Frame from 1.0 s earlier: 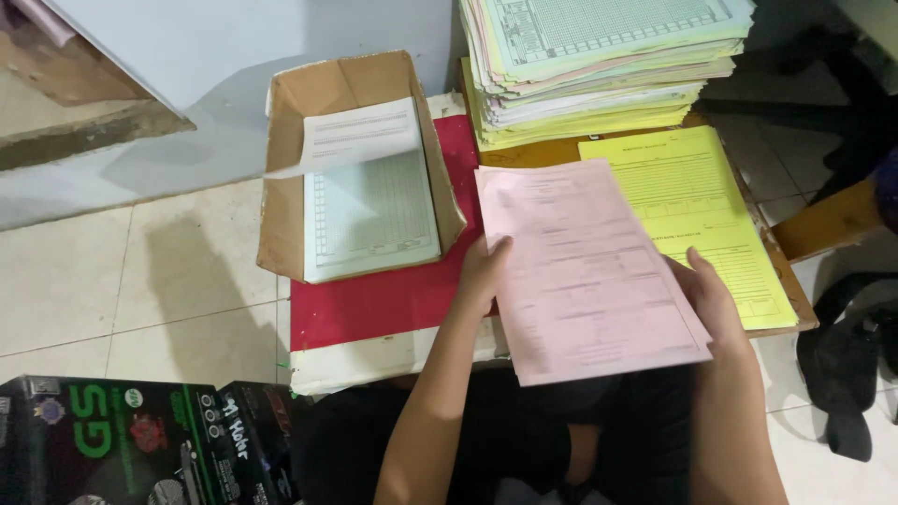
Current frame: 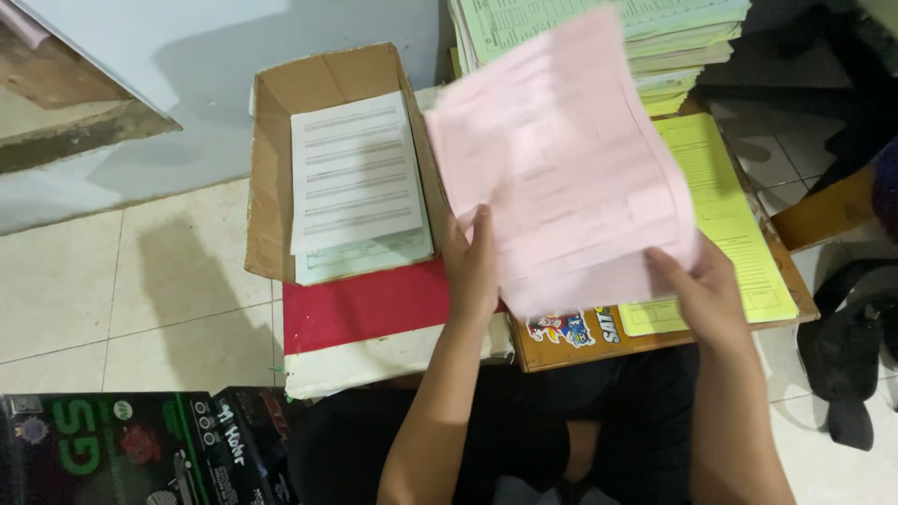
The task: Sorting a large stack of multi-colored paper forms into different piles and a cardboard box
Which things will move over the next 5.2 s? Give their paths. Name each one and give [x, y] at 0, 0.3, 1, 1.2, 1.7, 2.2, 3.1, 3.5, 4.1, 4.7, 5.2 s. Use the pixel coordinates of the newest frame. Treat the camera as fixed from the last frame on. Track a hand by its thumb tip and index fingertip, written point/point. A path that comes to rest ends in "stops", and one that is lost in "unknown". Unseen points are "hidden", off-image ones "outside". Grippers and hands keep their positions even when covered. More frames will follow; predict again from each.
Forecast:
bunch of pink paper forms: [564, 168] [595, 190] [696, 217] [692, 218] [677, 245] [662, 243] [527, 262] [526, 250] [522, 249] [516, 247] [505, 249]
left hand: [486, 208]/[481, 194] [518, 216]/[514, 200] [547, 211]/[544, 189] [527, 206]/[528, 204] [544, 221]/[544, 216] [523, 216]/[523, 206] [479, 185]/[485, 144] [570, 336]/[581, 281] [534, 367]/[553, 315] [541, 353]/[538, 305] [648, 347]/[652, 264]
right hand: [657, 257]/[661, 235] [685, 294]/[684, 254] [791, 272]/[799, 254] [807, 266]/[814, 254] [762, 283]/[770, 265] [751, 300]/[745, 287] [585, 341]/[559, 366] [584, 336]/[557, 364] [580, 334]/[563, 379] [649, 353]/[622, 324] [718, 306]/[762, 265]

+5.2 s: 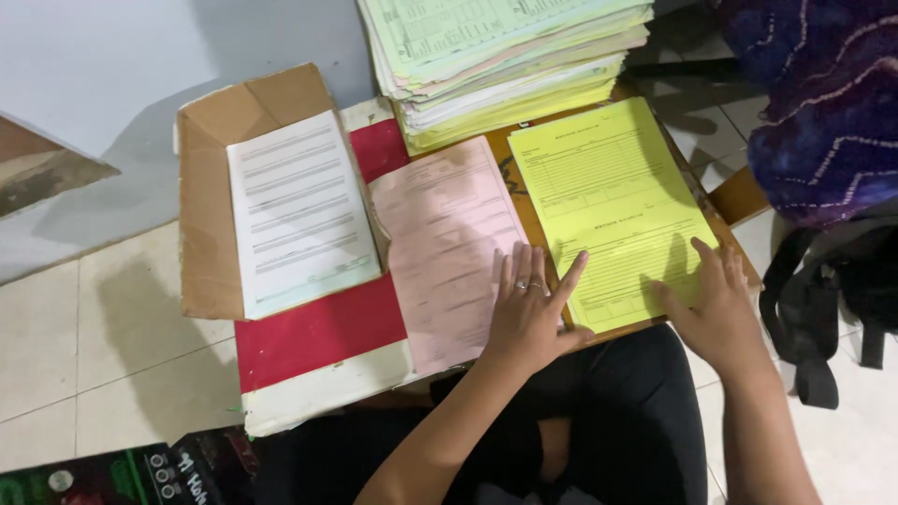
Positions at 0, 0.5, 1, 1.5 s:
left hand: [596, 336]/[585, 255] [569, 261]/[550, 202] [522, 179]/[512, 150] [521, 180]/[516, 145]
right hand: [657, 287]/[697, 241] [669, 254]/[701, 205] [626, 160]/[645, 118] [621, 148]/[653, 108]

